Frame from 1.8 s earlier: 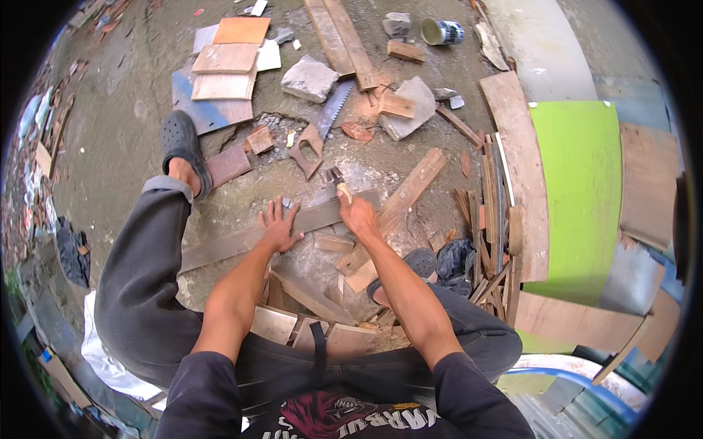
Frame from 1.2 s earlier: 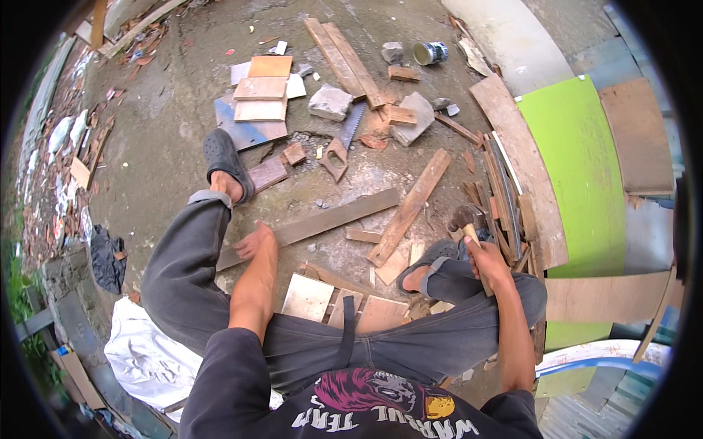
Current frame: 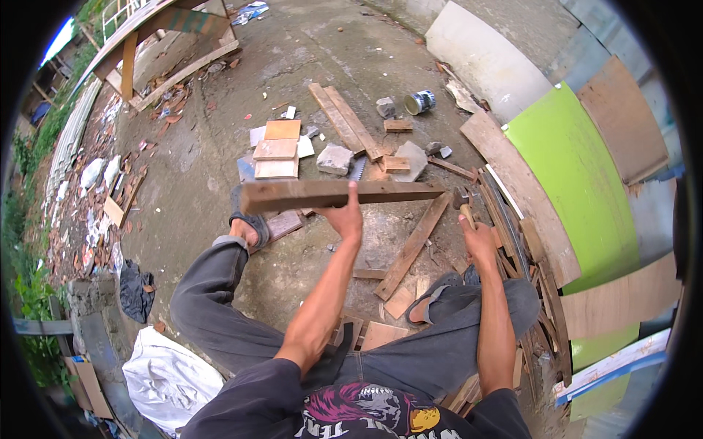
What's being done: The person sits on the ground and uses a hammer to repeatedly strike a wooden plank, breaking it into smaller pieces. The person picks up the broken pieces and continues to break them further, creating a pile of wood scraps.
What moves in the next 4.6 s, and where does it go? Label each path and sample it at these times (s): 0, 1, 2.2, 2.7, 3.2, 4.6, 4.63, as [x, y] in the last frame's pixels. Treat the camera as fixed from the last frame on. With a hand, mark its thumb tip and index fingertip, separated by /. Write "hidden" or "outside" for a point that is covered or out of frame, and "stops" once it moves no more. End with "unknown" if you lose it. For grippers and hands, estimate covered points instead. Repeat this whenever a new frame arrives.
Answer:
claw hammer with wooden handle: [467, 215] [403, 220] [377, 239] [380, 231] [394, 214] [390, 242] [392, 241]
long dark wooden beam: [346, 194] [311, 185] [300, 171] [303, 175] [305, 180] [299, 188] [301, 186]
left hand: [353, 184]/[309, 199] [328, 180]/[299, 167] [312, 156]/[285, 151] [312, 162]/[287, 155] [323, 175]/[293, 163] [311, 185]/[286, 172] [312, 184]/[288, 171]
right hand: [461, 216]/[466, 237] [393, 221]/[396, 226] [365, 243]/[369, 244] [371, 236]/[373, 237] [384, 222]/[387, 228] [381, 253]/[382, 257] [381, 253]/[383, 258]

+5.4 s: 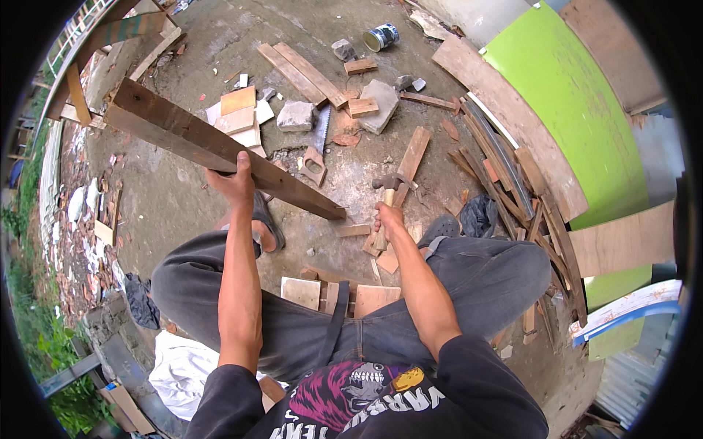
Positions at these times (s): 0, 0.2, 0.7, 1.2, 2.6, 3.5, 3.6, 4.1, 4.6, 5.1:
claw hammer with wooden handle: [388, 200] [380, 214] [367, 220] [398, 203] [426, 161] [470, 33] [463, 15] [377, 2] [465, 93] [542, 105]
long dark wooden beam: [236, 161] [227, 161] [223, 196] [286, 191] [308, 182] [325, 129] [340, 121] [276, 143] [317, 119] [366, 125]
left hand: [242, 151]/[218, 147] [228, 149]/[206, 148] [185, 179]/[172, 193] [193, 214]/[204, 212] [229, 198]/[241, 195] [281, 169]/[295, 170] [298, 169]/[304, 183] [294, 41]/[301, 43] [307, 32]/[270, 40] [381, 41]/[318, 28]
right hand: [374, 206]/[375, 211] [367, 214]/[367, 219] [356, 220]/[355, 224] [414, 188]/[395, 198] [410, 141]/[410, 159] [438, 51]/[444, 35] [426, 33]/[432, 13] [328, 28]/[333, 3] [445, 94]/[438, 96] [497, 121]/[508, 105]

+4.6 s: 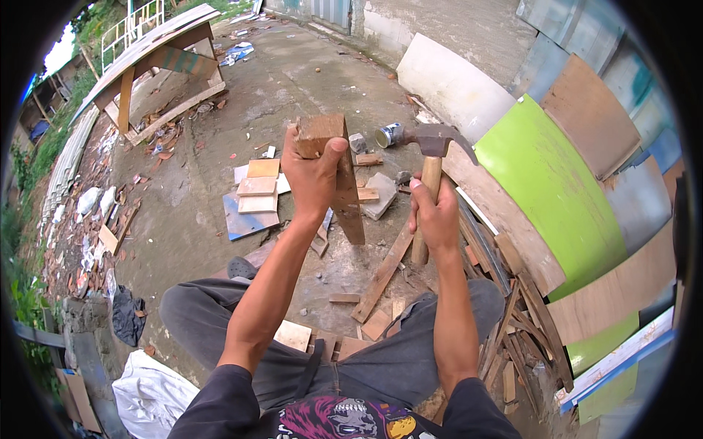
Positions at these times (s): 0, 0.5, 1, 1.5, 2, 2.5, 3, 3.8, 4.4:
claw hammer with wooden handle: [429, 179] [470, 179] [468, 165] [429, 193] [401, 207] [350, 248] [299, 250] [324, 256] [300, 249]
long dark wooden beam: [342, 187] [368, 195] [370, 200] [364, 202] [331, 197] [297, 208] [299, 212] [289, 212] [287, 209]
left hand: [347, 137]/[323, 134] [382, 147]/[350, 133] [384, 148]/[353, 134] [370, 144]/[345, 132] [291, 149]/[289, 142] [223, 192]/[242, 167] [219, 195]/[239, 177] [211, 196]/[232, 182] [222, 193]/[239, 176]
right hand: [416, 180]/[414, 182] [440, 191]/[452, 183] [447, 185]/[459, 178] [424, 202]/[435, 199] [391, 220]/[401, 216] [342, 235]/[344, 248] [285, 248]/[292, 258] [313, 242]/[318, 256] [287, 246]/[298, 258]

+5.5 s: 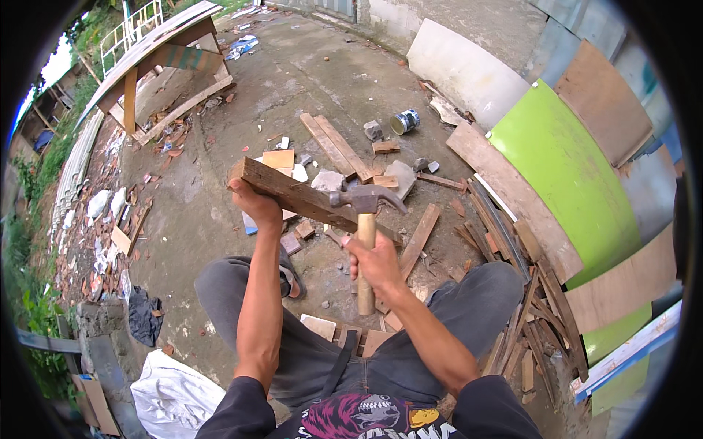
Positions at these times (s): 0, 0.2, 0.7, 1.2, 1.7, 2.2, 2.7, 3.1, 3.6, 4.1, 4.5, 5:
claw hammer with wooden handle: [366, 236] [412, 218] [435, 183] [442, 191] [429, 210] [468, 221] [493, 239] [483, 237] [473, 238] [475, 242] [460, 243] [434, 264]
long dark wooden beam: [319, 206] [340, 201] [401, 167] [396, 177] [343, 194] [363, 174] [377, 242] [363, 272] [356, 270] [357, 266] stops
left hand: [231, 183]/[253, 163] [258, 161]/[278, 147] [399, 155]/[369, 128] [412, 201]/[384, 168] [388, 208]/[345, 187] [381, 188]/[364, 153] [367, 258]/[373, 232] [354, 288]/[356, 268] [350, 282]/[347, 268] [352, 282]/[349, 266] [353, 288]/[352, 283] [367, 298]/[366, 285]
right hand: [344, 239]/[353, 245] [384, 225]/[399, 218] [401, 183]/[423, 179] [414, 192]/[419, 184] [410, 202]/[413, 202] [454, 211]/[453, 211] [481, 226]/[480, 230] [474, 230]/[472, 234] [463, 232]/[462, 237] [464, 231]/[461, 236] [448, 229]/[443, 234] [422, 269]/[424, 267]

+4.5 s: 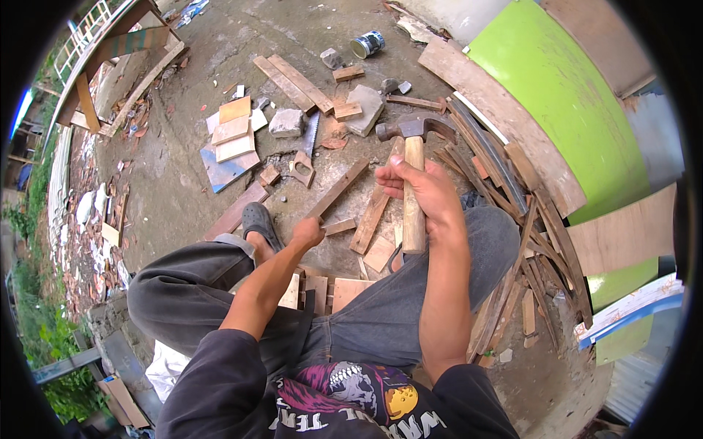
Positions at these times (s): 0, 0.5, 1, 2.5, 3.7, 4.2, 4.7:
claw hammer with wooden handle: [414, 173] [395, 199] [378, 207] [368, 181] [402, 212] [361, 213] [350, 201]
small wooden block: [341, 227] [341, 227] [341, 227] [341, 227] [348, 221] [321, 204] [318, 206]
left hand: [322, 231]/[321, 225] [340, 240]/[338, 225] [334, 215]/[309, 203] [338, 232]/[314, 211] [341, 233]/[337, 219] [321, 216]/[313, 205] [320, 220]/[311, 207]
right hand: [395, 158]/[391, 164] [380, 207]/[384, 203] [377, 210]/[378, 215] [365, 189]/[370, 195] [396, 226]/[400, 225] [365, 217]/[373, 217] [359, 199]/[362, 201]

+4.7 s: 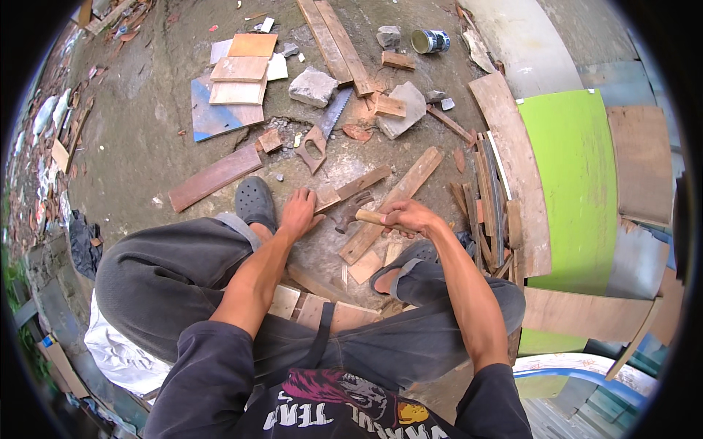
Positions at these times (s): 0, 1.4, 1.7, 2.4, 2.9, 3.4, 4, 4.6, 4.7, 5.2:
claw hammer with wooden handle: [370, 216] [365, 190] [359, 187] [353, 185] [361, 184] [360, 185] [365, 183] [365, 182] [364, 184] [358, 190]
small wooden block: [325, 202] [336, 211] [337, 207] [327, 205] [332, 204] [332, 204] [336, 202] stops
left hand: [319, 215]/[313, 198] [333, 221]/[326, 197] [331, 215]/[323, 190] [323, 216]/[315, 192] [326, 214]/[320, 192] [325, 214]/[319, 191] [328, 213]/[322, 190] [327, 213]/[322, 191] [326, 213]/[322, 190] [335, 212]/[325, 184]
right hand: [383, 220]/[382, 220] [379, 183]/[379, 189] [373, 182]/[385, 189] [368, 183]/[375, 172] [372, 179]/[378, 172] [372, 184]/[380, 175] [372, 178]/[388, 178] [377, 180]/[387, 176] [377, 182]/[382, 177] [372, 169]/[371, 169]

